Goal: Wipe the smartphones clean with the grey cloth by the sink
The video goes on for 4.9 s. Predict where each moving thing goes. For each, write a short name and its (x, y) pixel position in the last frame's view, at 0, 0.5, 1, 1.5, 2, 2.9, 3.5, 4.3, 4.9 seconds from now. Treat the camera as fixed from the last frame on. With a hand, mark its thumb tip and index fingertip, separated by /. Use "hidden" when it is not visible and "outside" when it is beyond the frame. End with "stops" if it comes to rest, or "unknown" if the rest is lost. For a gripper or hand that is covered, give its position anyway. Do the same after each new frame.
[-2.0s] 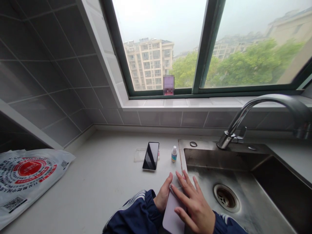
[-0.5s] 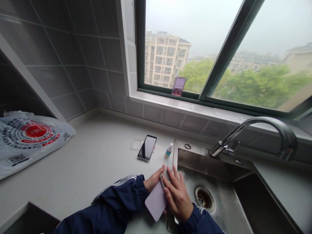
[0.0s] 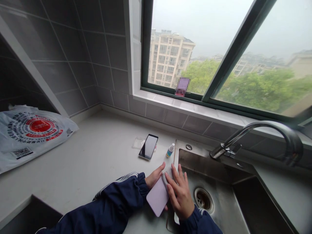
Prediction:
lilac smartphone: (159, 193) (159, 189) (134, 169) (136, 138) (140, 138) (138, 141) stops
white smartphone: (149, 147) (149, 147) (149, 147) (149, 147) (149, 147) (151, 145) (150, 148) (167, 182) (167, 184)
grey cloth: (167, 176) (159, 192) (171, 179) (168, 182) (168, 182) (170, 182) (174, 179) (187, 177) (184, 181)
left hand: (166, 163)/(180, 172) (162, 159)/(175, 172) (136, 152)/(145, 156) (141, 139)/(137, 133) (147, 137)/(141, 133) (156, 152)/(151, 140) (156, 148)/(150, 137) (167, 169)/(177, 166) (169, 169)/(181, 172)
right hand: (170, 188)/(164, 175) (164, 199)/(157, 193) (179, 181)/(174, 180) (176, 182)/(172, 180) (174, 182)/(171, 180) (176, 180)/(174, 176) (176, 180)/(175, 173) (187, 174)/(188, 178) (184, 174)/(184, 176)

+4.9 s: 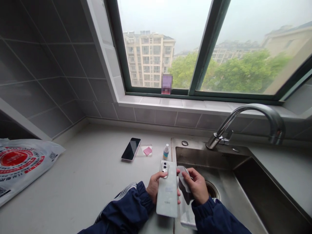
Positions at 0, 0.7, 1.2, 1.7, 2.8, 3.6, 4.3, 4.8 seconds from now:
white smartphone: (167, 189) (166, 185) (166, 185) (168, 190) (168, 187) (168, 196) stops
grey cloth: (184, 180) (182, 180) (183, 176) (169, 181) (168, 181) (171, 181) stops
left hand: (167, 172)/(180, 172) (163, 169)/(175, 168) (161, 165)/(176, 167) (159, 163)/(179, 169) (163, 164)/(180, 172) (163, 165)/(182, 172) (164, 166)/(182, 173) (162, 164)/(180, 171)
right hand: (183, 173)/(183, 175) (180, 174)/(187, 180) (188, 168)/(192, 178) (172, 193)/(171, 185) (164, 214)/(160, 187) (169, 198)/(166, 177) (174, 188)/(172, 170) (172, 194)/(167, 177)

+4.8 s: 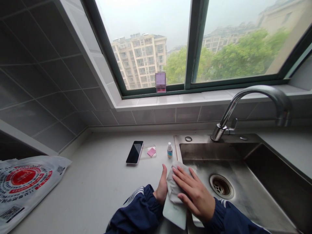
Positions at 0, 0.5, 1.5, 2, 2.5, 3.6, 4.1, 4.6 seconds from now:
right hand: (180, 194)/(172, 176) (180, 191)/(174, 172) (183, 192)/(176, 187) (179, 196)/(177, 193) (185, 193)/(178, 187) (181, 190)/(175, 172) (179, 206)/(169, 190) (182, 189)/(175, 172)

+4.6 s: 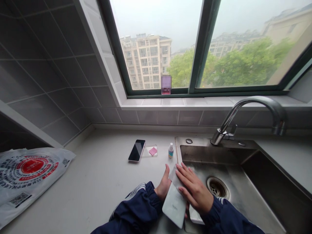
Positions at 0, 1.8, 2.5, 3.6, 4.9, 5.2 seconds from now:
grey cloth: (178, 177) (173, 191) (178, 180) stops
right hand: (182, 187)/(176, 171) (173, 223)/(166, 207) (175, 199)/(172, 176) (177, 196)/(173, 175) (178, 194)/(173, 176) (180, 189)/(176, 173)

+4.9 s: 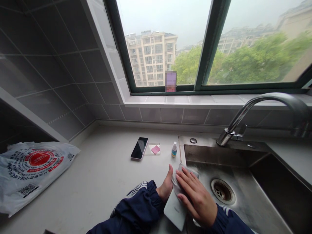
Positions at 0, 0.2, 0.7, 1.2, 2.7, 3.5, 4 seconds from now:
white smartphone: (178, 199) (178, 200) (178, 196) (179, 200) (179, 196) (173, 182) (173, 182)
grey cloth: (181, 180) (181, 179) (180, 177) (185, 176) (187, 173) (178, 186) (175, 192)
left hand: (171, 164)/(193, 172) (173, 165)/(193, 169) (175, 164)/(192, 169) (179, 168)/(200, 184) (174, 164)/(197, 177) (161, 159)/(184, 165) (160, 160)/(184, 176)
right hand: (181, 195)/(176, 176) (183, 190)/(179, 173) (182, 189)/(180, 171) (190, 181)/(186, 168) (190, 182)/(183, 170) (181, 208)/(171, 200) (177, 209)/(170, 200)

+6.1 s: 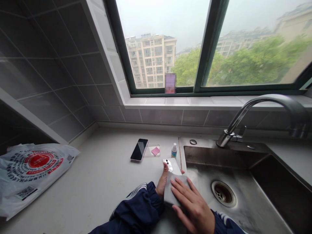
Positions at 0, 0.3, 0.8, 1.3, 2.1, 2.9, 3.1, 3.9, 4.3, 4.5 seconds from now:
white smartphone: hidden (171, 181) (173, 184) (174, 186) (178, 190) (175, 186) (175, 185) (177, 186) (177, 188) (178, 193)
grey cloth: (175, 188) (176, 186) (174, 193) (175, 190) (179, 180) (176, 180) (176, 180) (177, 182) (177, 183) (182, 181)
right hand: (179, 204)/(170, 189) (182, 201)/(170, 190) (177, 209)/(169, 193) (179, 201)/(173, 182) (181, 192)/(181, 172) (179, 195)/(178, 174) (180, 195)/(178, 175) (181, 195)/(179, 173) (183, 199)/(182, 173) (186, 193)/(187, 170)

